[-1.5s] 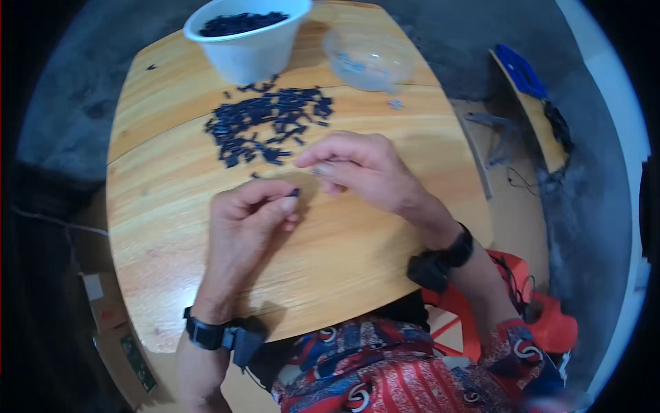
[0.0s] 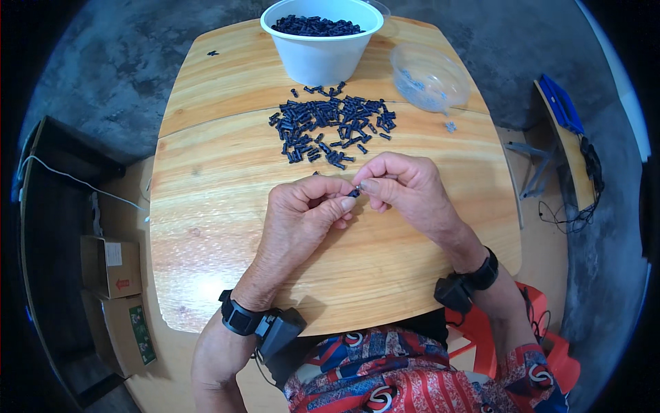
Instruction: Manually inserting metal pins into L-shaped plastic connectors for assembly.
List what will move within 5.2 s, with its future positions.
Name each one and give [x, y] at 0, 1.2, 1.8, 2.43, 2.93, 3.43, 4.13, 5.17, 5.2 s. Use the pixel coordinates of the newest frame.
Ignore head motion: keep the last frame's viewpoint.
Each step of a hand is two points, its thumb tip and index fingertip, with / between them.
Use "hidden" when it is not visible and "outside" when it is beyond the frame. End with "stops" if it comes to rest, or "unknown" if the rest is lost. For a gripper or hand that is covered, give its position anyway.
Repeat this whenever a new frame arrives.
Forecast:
small metal pin: [359, 187] [358, 187] [365, 185] [370, 178] [364, 188] [363, 191] [358, 192] [354, 199] [354, 197]
right hand: [363, 182]/[357, 181] [365, 188]/[357, 181] [368, 182]/[354, 183] [373, 172]/[364, 177] [368, 183]/[364, 180] [366, 187]/[362, 185] [370, 193]/[361, 185] [364, 201]/[361, 197] [363, 200]/[361, 197]

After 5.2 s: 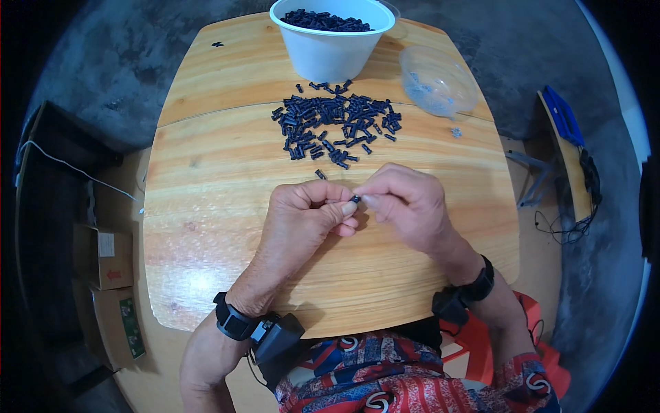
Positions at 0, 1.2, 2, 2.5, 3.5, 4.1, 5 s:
black plastic connector body: [355, 199] [356, 200] [353, 191] [353, 197] [353, 194] [349, 186] [350, 198]
black plastic connector sleeve: [366, 149] [366, 149] [366, 149] [366, 149] [366, 149] [365, 187] [354, 197]
left hand: [351, 201]/[359, 197] [354, 202]/[360, 200] [350, 194]/[356, 189] [350, 198]/[354, 195] [351, 198]/[354, 193] [346, 191]/[351, 186] [348, 198]/[356, 198]
right hand: [366, 201]/[364, 197] [363, 196]/[356, 189] [367, 191]/[358, 183] [368, 196]/[367, 192] [377, 156]/[382, 147] [375, 189]/[370, 178] [373, 196]/[365, 190]

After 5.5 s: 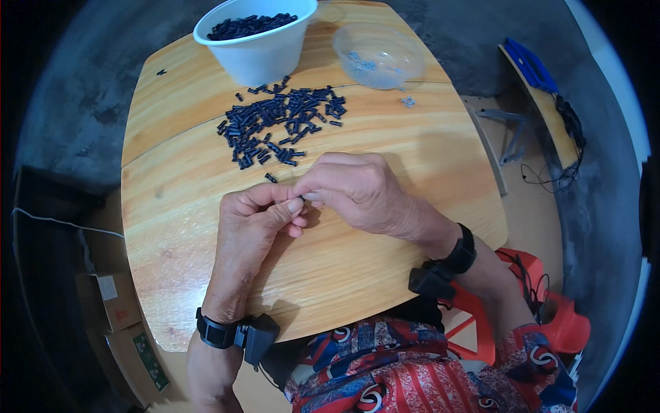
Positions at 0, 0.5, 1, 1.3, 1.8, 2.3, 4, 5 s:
left hand: [297, 201]/[305, 195] [297, 194]/[302, 191] [291, 191]/[297, 185] [269, 183]/[277, 179] [257, 175]/[267, 170] [298, 195]/[305, 187] [304, 197]/[310, 192] [305, 195]/[313, 195]
right hand: [313, 197]/[305, 190] [308, 181]/[316, 181] [304, 177]/[311, 174] [299, 177]/[300, 172] [275, 163]/[276, 158] [304, 171]/[311, 176] stops

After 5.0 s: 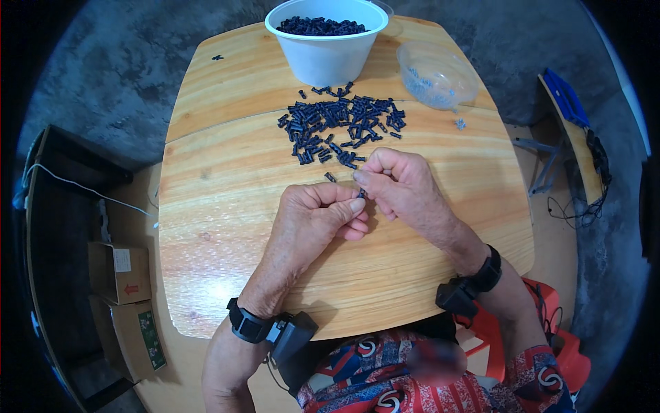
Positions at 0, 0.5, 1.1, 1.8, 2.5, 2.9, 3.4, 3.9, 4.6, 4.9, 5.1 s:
black plastic connector body: [361, 196] [357, 195] [356, 197] hidden hidden hidden [565, 154] [550, 155] hidden hidden hidden
black plastic connector sleeve: [363, 191] [359, 192] hidden hidden hidden hidden [568, 159] [557, 158] hidden hidden hidden
left hand: [360, 200]/[366, 201] [357, 201]/[363, 204] [358, 203]/[364, 213] [350, 209]/[357, 225] [355, 198]/[365, 211] [364, 208]/[360, 216] [372, 240]/[369, 218] [376, 233]/[368, 198] [321, 179]/[324, 170] [312, 172]/[316, 160] [314, 173]/[319, 163]
right hand: [358, 179]/[366, 185] [359, 216]/[373, 193] [363, 212]/[377, 202] [347, 229]/[364, 211] [355, 206]/[374, 194] [372, 195]/[378, 165] [562, 159]/[561, 140] [555, 166]/[553, 148] [435, 152]/[435, 135] [426, 170]/[429, 166] [419, 167]/[426, 166]

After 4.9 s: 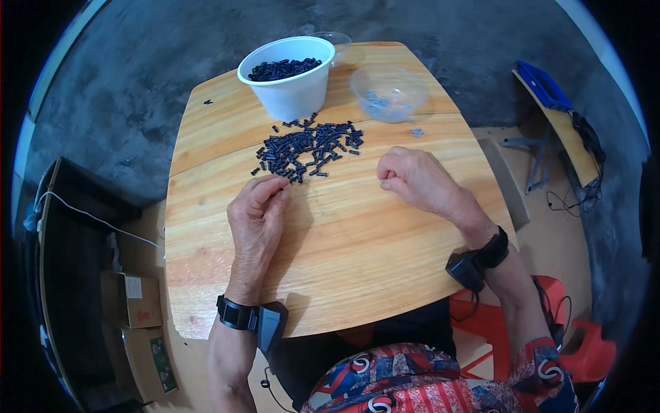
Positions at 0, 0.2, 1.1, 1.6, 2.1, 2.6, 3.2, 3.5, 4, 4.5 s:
black plastic connector piece: [321, 174] [321, 174] [327, 177] [328, 190] [320, 192] [321, 191] [323, 170] [323, 170] [323, 170] hidden
black plastic connector body: hidden hidden hidden hidden hidden hidden hidden hidden [313, 160] [314, 201]
left hand: [283, 194]/[285, 183] [285, 194]/[288, 186] [290, 183]/[292, 176] [299, 188]/[301, 177] [315, 208]/[314, 191] [312, 208]/[313, 200] [301, 203]/[302, 197] [303, 206]/[305, 200] [323, 223]/[324, 207] [312, 210]/[311, 197]
right hand: [386, 180]/[389, 176] [379, 178]/[384, 176] [337, 173]/[337, 169] [340, 186]/[339, 182] [334, 194]/[335, 188] [340, 190]/[339, 185] [331, 153]/[332, 148] [328, 156]/[330, 152] [320, 160]/[324, 153] [324, 203]/[326, 193]

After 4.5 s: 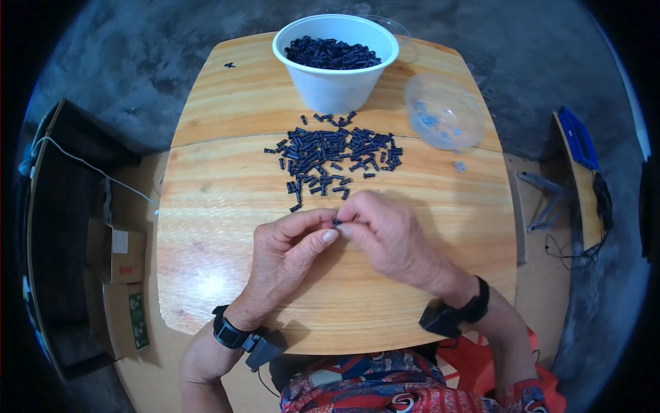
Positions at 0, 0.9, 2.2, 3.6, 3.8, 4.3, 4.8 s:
black plastic connector body: [337, 222] [329, 217] [336, 238] [347, 238] [348, 237] [342, 227] [347, 232]
left hand: [333, 232]/[333, 214] [318, 212]/[329, 206] [333, 226]/[342, 222] [345, 242]/[348, 236] [344, 241]/[350, 238] [338, 232]/[345, 229] [341, 236]/[348, 232]
right hand: [347, 227]/[353, 217] [386, 191]/[392, 189] [354, 230]/[355, 226] [355, 229]/[352, 218] [357, 229]/[352, 216] [358, 219]/[348, 218] [352, 221]/[345, 221]

